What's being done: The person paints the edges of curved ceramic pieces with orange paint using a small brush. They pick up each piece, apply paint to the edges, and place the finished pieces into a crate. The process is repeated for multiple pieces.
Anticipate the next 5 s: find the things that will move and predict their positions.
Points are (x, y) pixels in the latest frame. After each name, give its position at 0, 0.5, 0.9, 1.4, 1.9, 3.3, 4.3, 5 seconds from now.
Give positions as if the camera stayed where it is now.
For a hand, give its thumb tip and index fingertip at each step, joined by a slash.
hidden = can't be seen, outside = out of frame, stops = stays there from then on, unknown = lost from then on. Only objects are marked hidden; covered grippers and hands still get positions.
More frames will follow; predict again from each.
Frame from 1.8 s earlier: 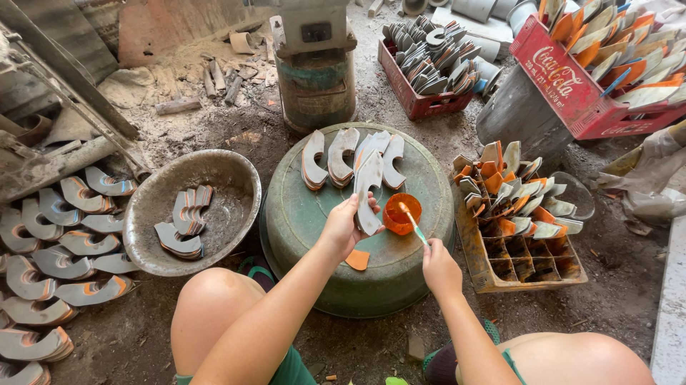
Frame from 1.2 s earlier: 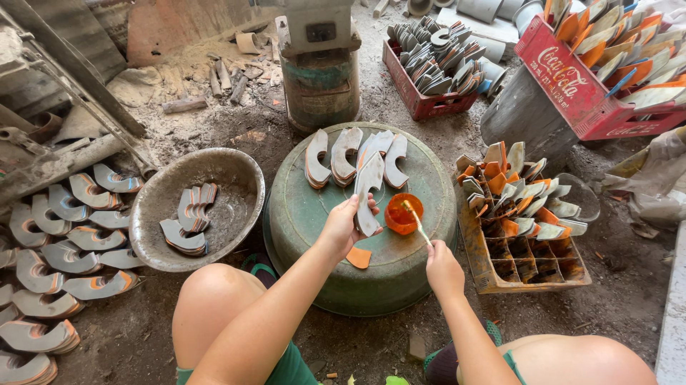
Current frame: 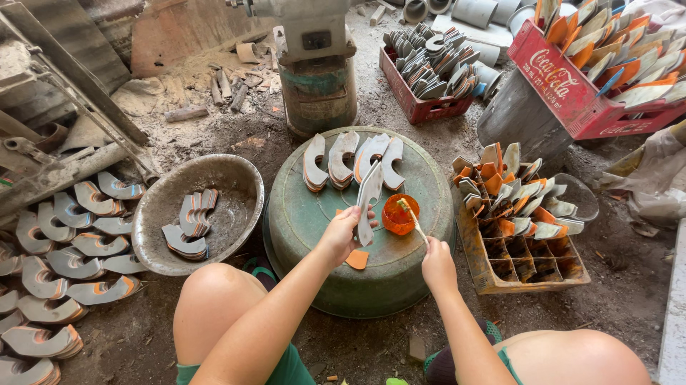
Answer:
green and white toothbrush: (415, 221) (420, 221) (421, 220) (418, 222) (427, 213) (433, 206) (416, 216) (417, 216)
left hand: (356, 207)/(370, 208) (348, 201)/(368, 207) (344, 202)/(363, 207) (342, 198)/(364, 206) (345, 198)/(365, 205) (348, 199)/(367, 204) (347, 203)/(364, 206) (357, 208)/(368, 212)
right hand: (429, 245)/(428, 239) (431, 242)/(432, 234) (433, 242)/(433, 236) (430, 244)/(433, 238) (440, 234)/(442, 228) (443, 229)/(446, 221) (426, 240)/(429, 236) (427, 242)/(431, 236)

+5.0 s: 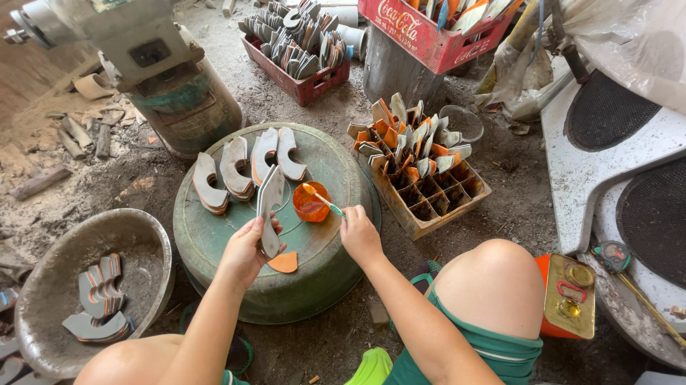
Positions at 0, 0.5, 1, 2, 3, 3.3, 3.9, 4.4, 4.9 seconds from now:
gray curved flat piece: (266, 207) (272, 209) (262, 211) (280, 212) (274, 207) (272, 206) (274, 208) (268, 200) (274, 199)
green and white toothbrush: (326, 201) (330, 206) (327, 208) (320, 199) (331, 189) (296, 213) (315, 196) (316, 201) (335, 187)
right hand: (343, 222)/(345, 215) (347, 223)/(348, 215) (342, 219)/(337, 223) (329, 219)/(330, 212) (340, 207)/(344, 203) (315, 225)/(318, 221) (327, 213)/(329, 209) (327, 217)/(331, 213) (343, 205)/(347, 202)

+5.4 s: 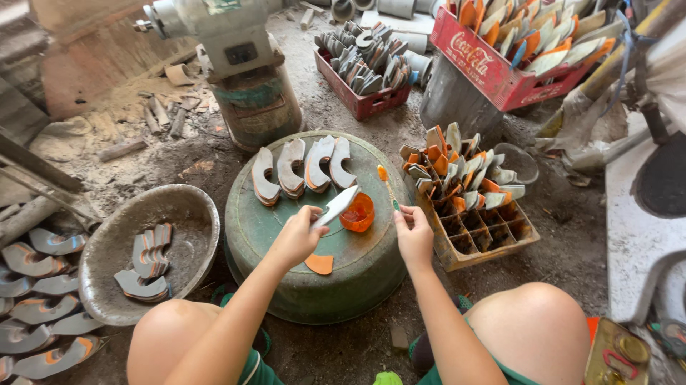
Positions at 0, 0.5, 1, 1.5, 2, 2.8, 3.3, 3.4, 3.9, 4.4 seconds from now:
gray curved flat piece: (336, 207) (316, 207) (322, 201) (323, 210) (325, 205) (331, 209) (333, 207) (333, 209) (332, 203) (325, 204)
green and white toothbrush: (391, 194) (337, 221) (351, 215) (371, 211) (370, 197) (369, 209) (346, 213) (352, 212) (370, 201) (374, 201)
left hand: (326, 228)/(320, 213) (288, 234)/(300, 213) (295, 228)/(304, 207) (295, 235)/(306, 217) (298, 230)/(305, 216) (301, 236)/(314, 215) (304, 233)/(317, 212) (306, 234)/(317, 212) (311, 231)/(317, 209) (307, 231)/(310, 211)
right hand: (398, 212)/(400, 208) (357, 235)/(359, 228) (357, 233)/(359, 229) (384, 217)/(385, 218) (389, 202)/(389, 203) (377, 220)/(380, 218) (366, 228)/(368, 225) (369, 226)/(370, 222) (380, 215)/(383, 214) (385, 216)/(389, 212)

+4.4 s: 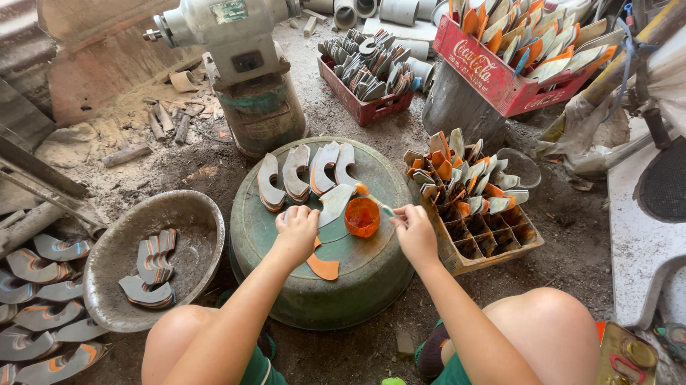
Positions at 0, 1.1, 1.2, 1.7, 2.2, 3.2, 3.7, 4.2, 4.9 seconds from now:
green and white toothbrush: (381, 204) (373, 205) (386, 199) (360, 210) (360, 214) (397, 197) (374, 207) (354, 218) (359, 203)
left hand: (313, 233)/(317, 213) (316, 233)/(319, 204) (316, 232)/(319, 201) (319, 230)/(304, 188) (323, 229)/(320, 184) (322, 229)/(320, 203) (323, 227)/(314, 190) (323, 227)/(321, 196) (311, 202)/(326, 202)
right hand: (392, 219)/(396, 215) (384, 218)/(389, 213) (395, 214)/(400, 209) (377, 227)/(377, 222) (380, 227)/(380, 223) (401, 208)/(407, 206) (381, 220)/(386, 220) (370, 228)/(374, 224) (371, 218)/(375, 212)

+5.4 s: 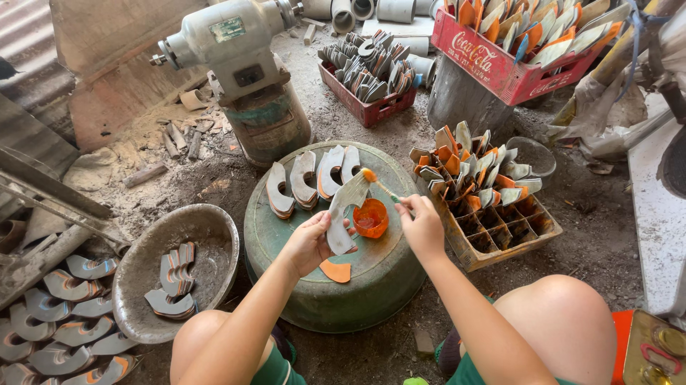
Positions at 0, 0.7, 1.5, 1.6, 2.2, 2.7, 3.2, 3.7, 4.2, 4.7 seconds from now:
gray curved flat piece: (340, 207) (338, 209) (329, 203) (331, 204) (331, 206) (344, 209) (346, 209) (341, 202) (350, 199) (360, 194)
green and white toothbrush: (387, 190) (392, 191) (373, 206) (375, 203) (384, 194) (382, 197) (370, 208) (404, 187) (366, 187) (384, 174)
left hand: (325, 213)/(339, 213) (324, 213)/(339, 212) (315, 208)/(330, 207) (317, 210)/(331, 209) (327, 239)/(318, 213) (323, 236)/(329, 218) (325, 234)/(330, 215) (333, 235)/(327, 212) (358, 232)/(344, 210) (355, 224)/(326, 199)
right hand: (398, 207)/(403, 205) (400, 205)/(406, 202) (384, 219)/(387, 213) (386, 216)/(388, 210) (398, 209)/(400, 207) (395, 213)/(397, 211) (388, 220)/(389, 216) (401, 206)/(419, 201) (357, 213)/(358, 213) (371, 202)/(373, 200)

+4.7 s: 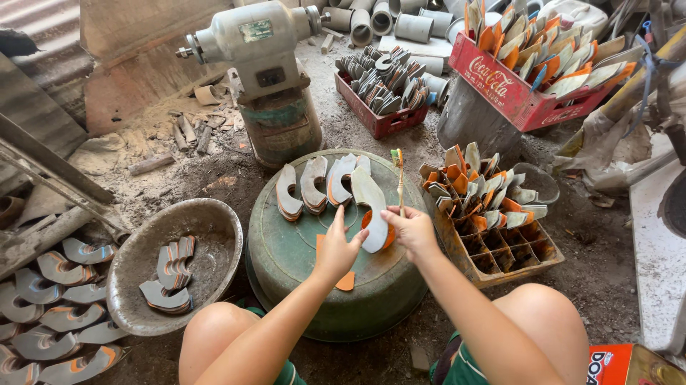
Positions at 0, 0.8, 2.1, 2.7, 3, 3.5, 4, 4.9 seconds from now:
gray curved flat piece: (374, 203) (388, 251) (341, 206) (332, 203) (336, 199) (333, 198) (333, 206) (332, 217)
green and white toothbrush: (400, 185) (383, 209) (400, 186) (379, 203) (374, 207) (378, 208) (400, 198) (501, 219)
left hand: (368, 233)/(341, 205) (365, 258)/(378, 226) (336, 237)/(317, 213) (320, 231)/(306, 206) (328, 229)/(309, 207) (325, 230)/(306, 205) (324, 237)/(309, 215) (321, 246)/(308, 222)
right hand: (385, 212)/(386, 210) (389, 241)/(386, 237) (406, 206)/(399, 213) (397, 218)/(393, 204) (400, 223)/(391, 209) (399, 225)/(393, 211) (416, 215)/(414, 207) (514, 226)/(509, 225)

